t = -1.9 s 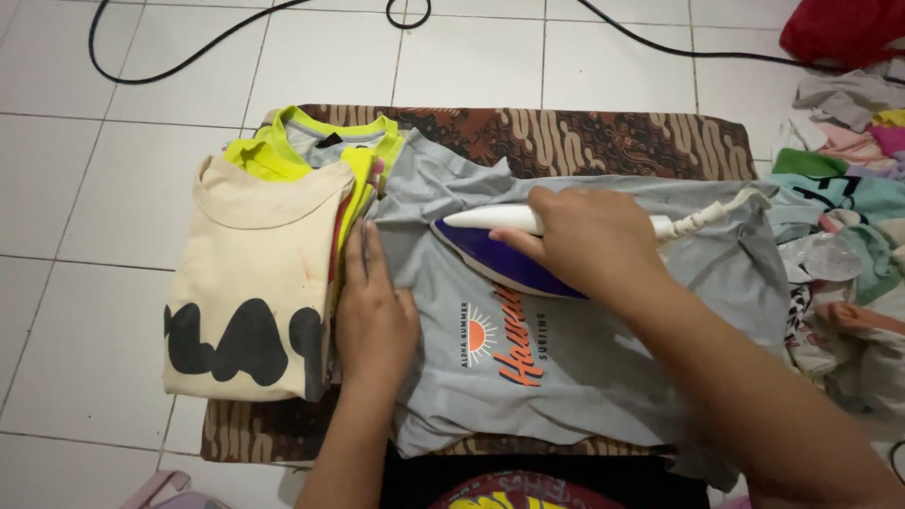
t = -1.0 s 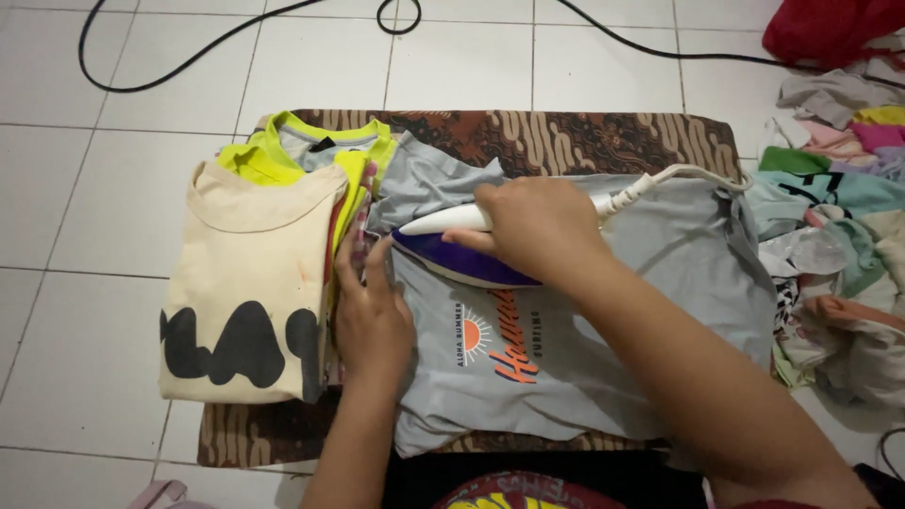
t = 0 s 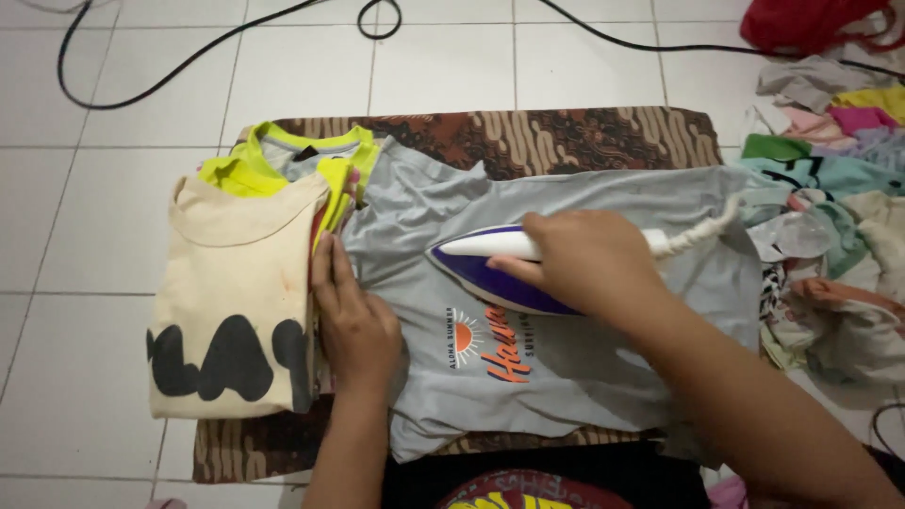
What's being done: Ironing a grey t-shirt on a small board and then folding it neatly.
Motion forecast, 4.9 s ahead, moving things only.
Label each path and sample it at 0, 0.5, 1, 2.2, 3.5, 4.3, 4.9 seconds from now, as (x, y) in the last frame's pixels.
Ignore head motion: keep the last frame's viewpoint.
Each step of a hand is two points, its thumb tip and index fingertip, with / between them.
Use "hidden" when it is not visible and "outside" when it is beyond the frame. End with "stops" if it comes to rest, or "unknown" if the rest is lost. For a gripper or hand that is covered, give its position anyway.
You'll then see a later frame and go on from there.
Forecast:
purple and white iron: (523, 269) (687, 230) (646, 218) (704, 210) (741, 96) stops
grey Hawaii print t-shirt: (563, 322) (563, 322) (563, 322) (558, 294) (544, 316) (558, 315) (566, 247)
left hand: (363, 299)/(335, 241) (383, 306)/(387, 251) (478, 202)/(469, 161) (436, 191)/(435, 166) (435, 319)/(415, 282) (379, 271)/(360, 226) unknown
right hand: (499, 265)/(544, 244) (673, 212)/(715, 192) (626, 198)/(684, 189) (694, 170)/(740, 175) (733, 213)/(743, 199) (753, 258)/(751, 242) (730, 281)/(736, 253)

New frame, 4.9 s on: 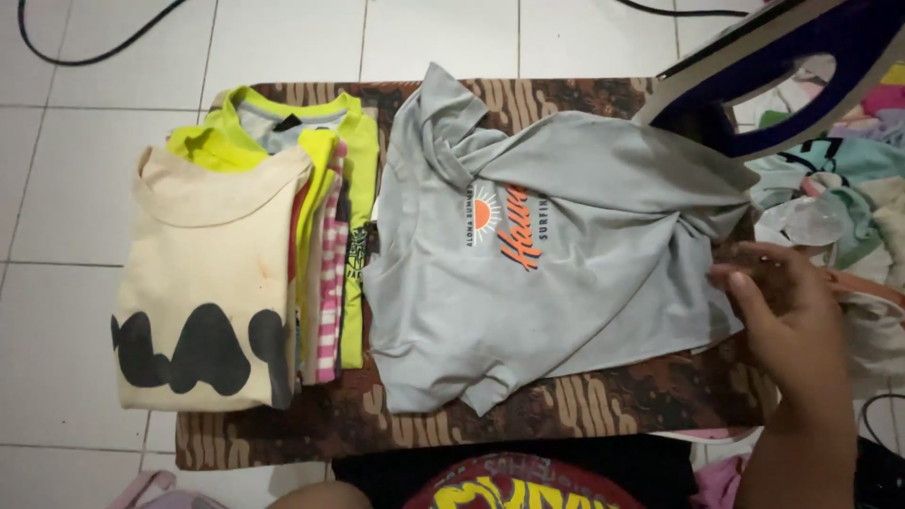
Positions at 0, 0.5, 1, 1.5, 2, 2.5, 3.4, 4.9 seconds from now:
grey Hawaii print t-shirt: (566, 247) (566, 247) (551, 258) (545, 266) (548, 281) (547, 290) (558, 258) (549, 275)
right hand: (738, 281)/(745, 251) (737, 300)/(744, 274) (683, 333)/(689, 299) (705, 356)/(714, 345) (691, 278)/(702, 245) (706, 239)/(702, 234) (687, 379)/(686, 327) (705, 359)/(723, 340)

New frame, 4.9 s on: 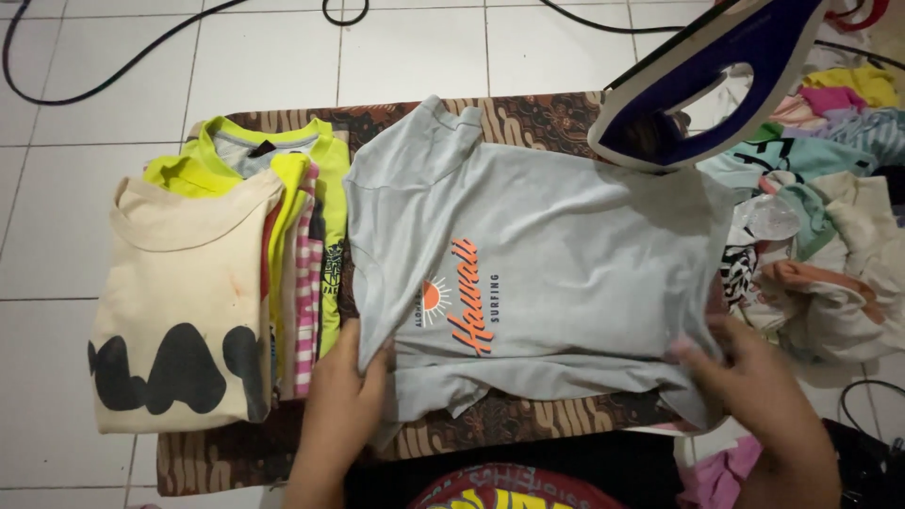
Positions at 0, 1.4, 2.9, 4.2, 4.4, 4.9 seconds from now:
grey Hawaii print t-shirt: (530, 276) (541, 214) (490, 355) (527, 286) (519, 295) (557, 323)
left hand: (383, 354)/(372, 333) (383, 256)/(303, 202) (296, 394)/(290, 391) (441, 322)/(428, 262) (427, 304)/(428, 276) (444, 295)/(437, 250)
right hand: (683, 353)/(700, 333) (707, 272)/(754, 219) (672, 364)/(643, 333) (721, 243)/(686, 224) (764, 238)/(708, 223) (716, 283)/(735, 241)

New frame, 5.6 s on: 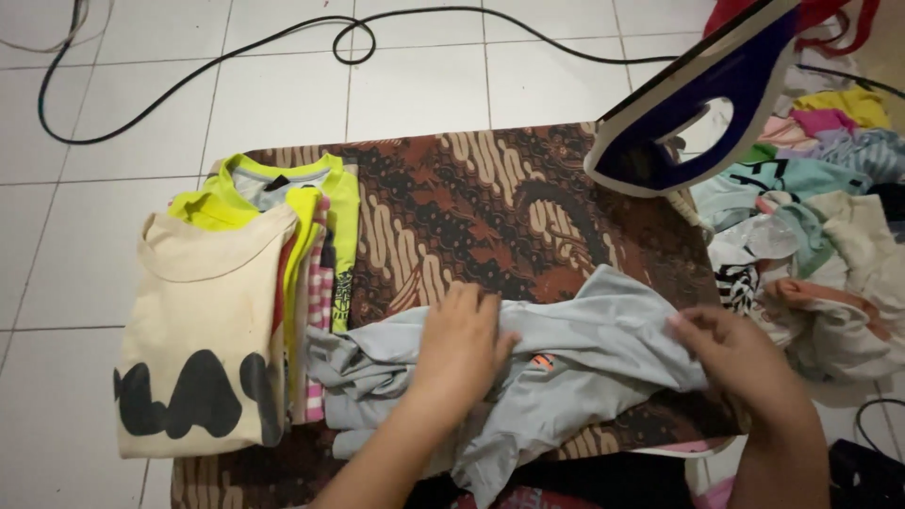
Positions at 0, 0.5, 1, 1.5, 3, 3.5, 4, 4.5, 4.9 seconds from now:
purple and white iron: (696, 107) (696, 107) (696, 107) (696, 107) (687, 105) (562, 266) (559, 255) stops
grey Hawaii print t-shirt: (530, 375) (523, 365) (514, 342) (514, 361) (526, 360) stops
left hand: (506, 330)/(486, 312) (469, 300)/(467, 306) (440, 287)/(448, 234) (468, 314)/(451, 288) (486, 327)/(470, 285) (477, 327)/(452, 286) (479, 326)/(436, 273) stops
right hand: (680, 324)/(677, 329) (661, 285)/(630, 269) (635, 278)/(627, 243) (625, 289)/(631, 283) (722, 143)/(727, 124) (565, 266)/(605, 247) (541, 262)/(584, 230) (533, 256)/(571, 230) (537, 261)/(567, 234)

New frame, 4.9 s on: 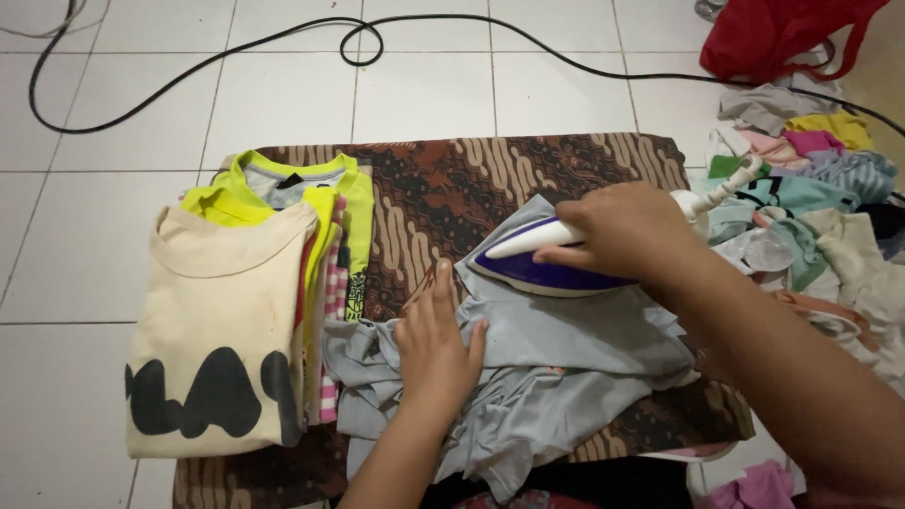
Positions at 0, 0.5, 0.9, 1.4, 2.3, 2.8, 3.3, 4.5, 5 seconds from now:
purple and white iron: (568, 254) (569, 263) (566, 256) (562, 247) (558, 262) (576, 223) (688, 75) (714, 114) (714, 114)
grey Hawaii print t-shirt: (523, 358) (523, 358) (523, 358) (523, 358) (523, 358) (523, 358) (523, 358) (521, 375) (539, 381)
left hand: (482, 323)/(443, 261) (482, 322)/(441, 260) (482, 322)/(441, 261) (481, 323)/(441, 260) (481, 326)/(441, 262) (482, 328)/(443, 266) (482, 330)/(444, 278) (547, 379)/(554, 363) (426, 344)/(430, 322)
right hand: (543, 258)/(571, 233) (545, 270)/(571, 238) (540, 266)/(571, 233) (537, 255)/(571, 229) (530, 270)/(563, 239) (547, 181)/(597, 183) (749, 71)/(739, 110) (549, 357)/(530, 304) (708, 368)/(709, 338)

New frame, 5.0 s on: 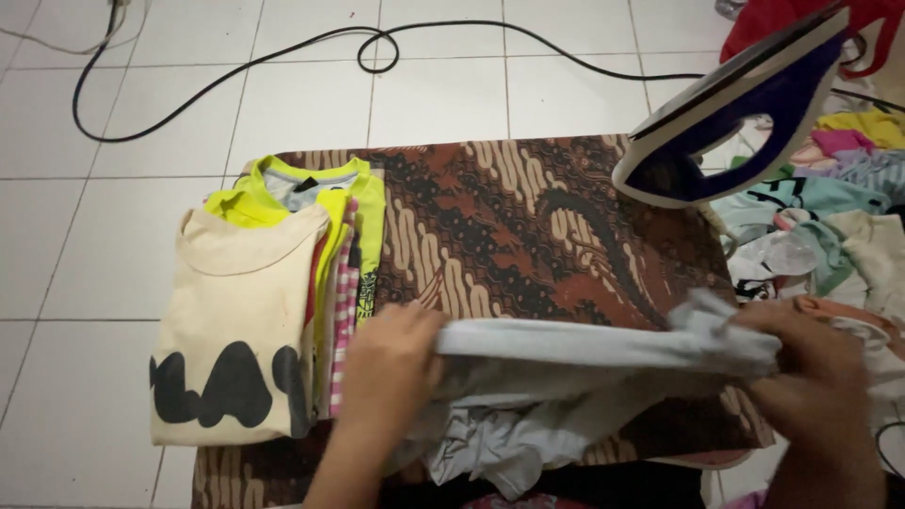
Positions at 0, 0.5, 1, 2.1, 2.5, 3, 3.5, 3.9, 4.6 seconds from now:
grey Hawaii print t-shirt: (552, 382) (570, 369) (548, 332) (544, 335) (547, 337) (537, 341) (537, 343) (548, 345) (548, 345)
left hand: (440, 341)/(444, 319) (334, 349)/(332, 320) (320, 239)/(298, 214) (430, 371)/(430, 361) (413, 372)/(413, 368) (412, 401)/(407, 384) (468, 399)/(464, 399) (452, 334)/(442, 297) (405, 343)/(391, 305)
right hand: (723, 374)/(724, 344) (834, 315)/(820, 305) (806, 268)/(786, 241) (665, 374)/(667, 352) (649, 382)/(649, 372) (723, 354)/(735, 335) (691, 381)/(695, 380) (726, 369)/(728, 350) (780, 237)/(811, 192)

